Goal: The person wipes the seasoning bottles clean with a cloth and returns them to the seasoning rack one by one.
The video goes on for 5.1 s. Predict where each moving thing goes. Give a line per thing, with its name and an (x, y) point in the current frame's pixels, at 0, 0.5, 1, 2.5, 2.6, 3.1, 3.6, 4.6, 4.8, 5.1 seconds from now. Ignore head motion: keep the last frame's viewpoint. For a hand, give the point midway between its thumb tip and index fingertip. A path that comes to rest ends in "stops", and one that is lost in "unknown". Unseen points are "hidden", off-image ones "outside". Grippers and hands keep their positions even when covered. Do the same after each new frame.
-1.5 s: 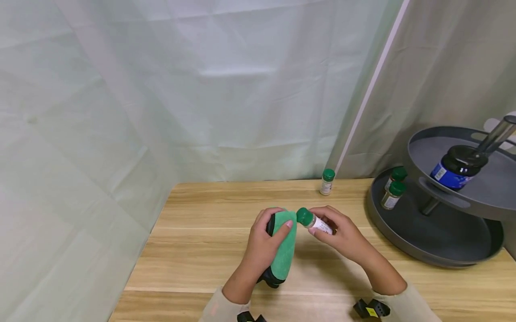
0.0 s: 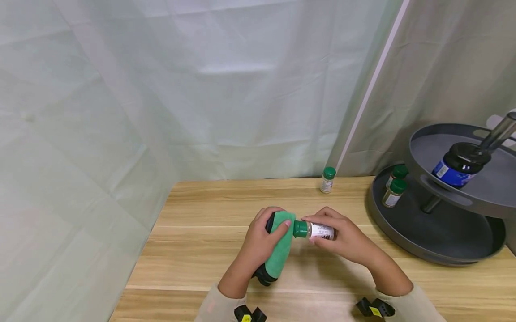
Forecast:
green and black cloth: (278, 250) (280, 251) (281, 250) (285, 251) (285, 251) (291, 255) (292, 256) (291, 254) (297, 259) (299, 263)
green-capped seasoning bottle: (314, 231) (318, 222) (319, 220) (310, 230) (310, 230) (318, 219) (316, 221) (315, 227) (320, 223) (324, 219)
left hand: (281, 217) (285, 220) (284, 220) (286, 217) (287, 218) (296, 227) (295, 225) (292, 222) (301, 230) (306, 235)
right hand: (298, 230) (303, 220) (303, 219) (298, 222) (299, 220) (308, 210) (304, 211) (305, 212) (311, 208) (317, 205)

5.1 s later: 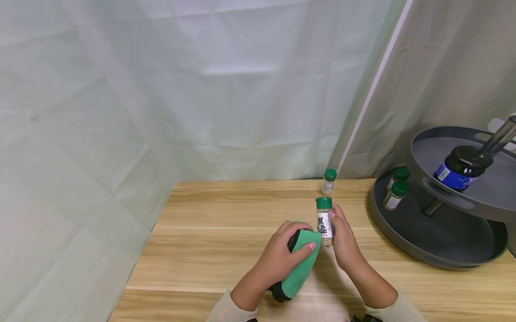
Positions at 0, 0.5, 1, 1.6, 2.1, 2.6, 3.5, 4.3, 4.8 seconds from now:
green and black cloth: (300, 265) (293, 257) (288, 252) (299, 261) (295, 256) (287, 250) (298, 259) (290, 251) (301, 262)
green-capped seasoning bottle: (325, 221) (315, 227) (309, 235) (322, 225) (316, 229) (308, 237) (321, 227) (311, 236) (324, 228)
left hand: (306, 237) (294, 224) (285, 217) (299, 227) (293, 222) (283, 215) (298, 226) (286, 217) (301, 228)
right hand: (318, 207) (307, 217) (296, 222) (313, 211) (310, 212) (297, 222) (318, 210) (300, 223) (320, 212)

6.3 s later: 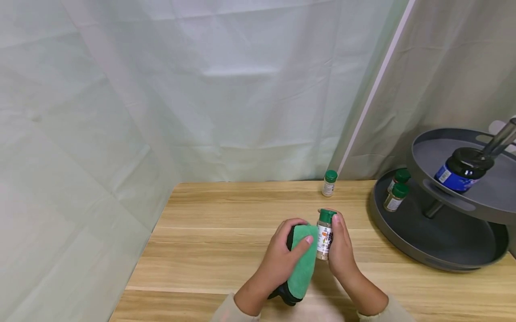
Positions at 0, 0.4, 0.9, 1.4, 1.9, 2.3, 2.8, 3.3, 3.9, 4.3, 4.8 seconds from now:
green and black cloth: (302, 264) (297, 259) (294, 255) (305, 264) (302, 263) (300, 261) (300, 261) (303, 265) (303, 265) (300, 261) (303, 265)
green-capped seasoning bottle: (324, 234) (318, 237) (314, 240) (326, 233) (331, 227) (335, 220) stops
left hand: (301, 229) (294, 224) (290, 220) (306, 234) (303, 230) (299, 227) (298, 227) (303, 232) (304, 232) (299, 227) (303, 231)
right hand: (319, 214) (310, 218) (302, 223) (314, 214) (318, 211) (324, 204) (325, 204) (326, 206) stops

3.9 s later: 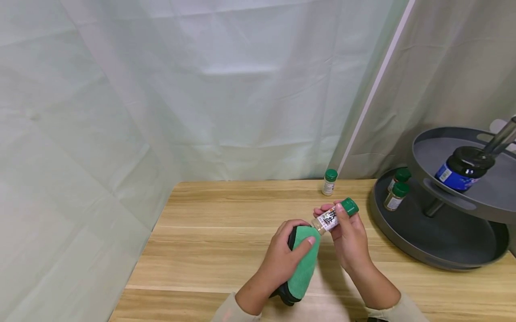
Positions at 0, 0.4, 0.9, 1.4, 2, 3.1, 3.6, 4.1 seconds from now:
green and black cloth: (303, 264) (300, 260) (303, 264) (301, 262) (301, 263) (296, 259) (292, 256) (292, 255)
green-capped seasoning bottle: (335, 216) (334, 217) (336, 217) (333, 218) (333, 218) (338, 216) (345, 210) (357, 204)
left hand: (304, 231) (299, 227) (303, 231) (300, 228) (301, 231) (295, 224) (290, 221) (290, 221)
right hand: (328, 206) (328, 206) (330, 205) (326, 208) (327, 207) (329, 204) (335, 201) (346, 192)

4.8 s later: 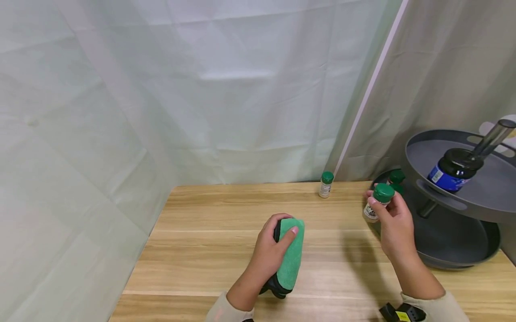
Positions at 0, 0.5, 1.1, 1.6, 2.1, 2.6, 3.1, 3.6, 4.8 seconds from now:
green-capped seasoning bottle: (377, 203) (394, 206) (405, 209) (403, 214) (402, 217) (401, 217) stops
right hand: (365, 192) (382, 195) (392, 200) (391, 205) (392, 210) (392, 212) (392, 211) (392, 209) (399, 207)

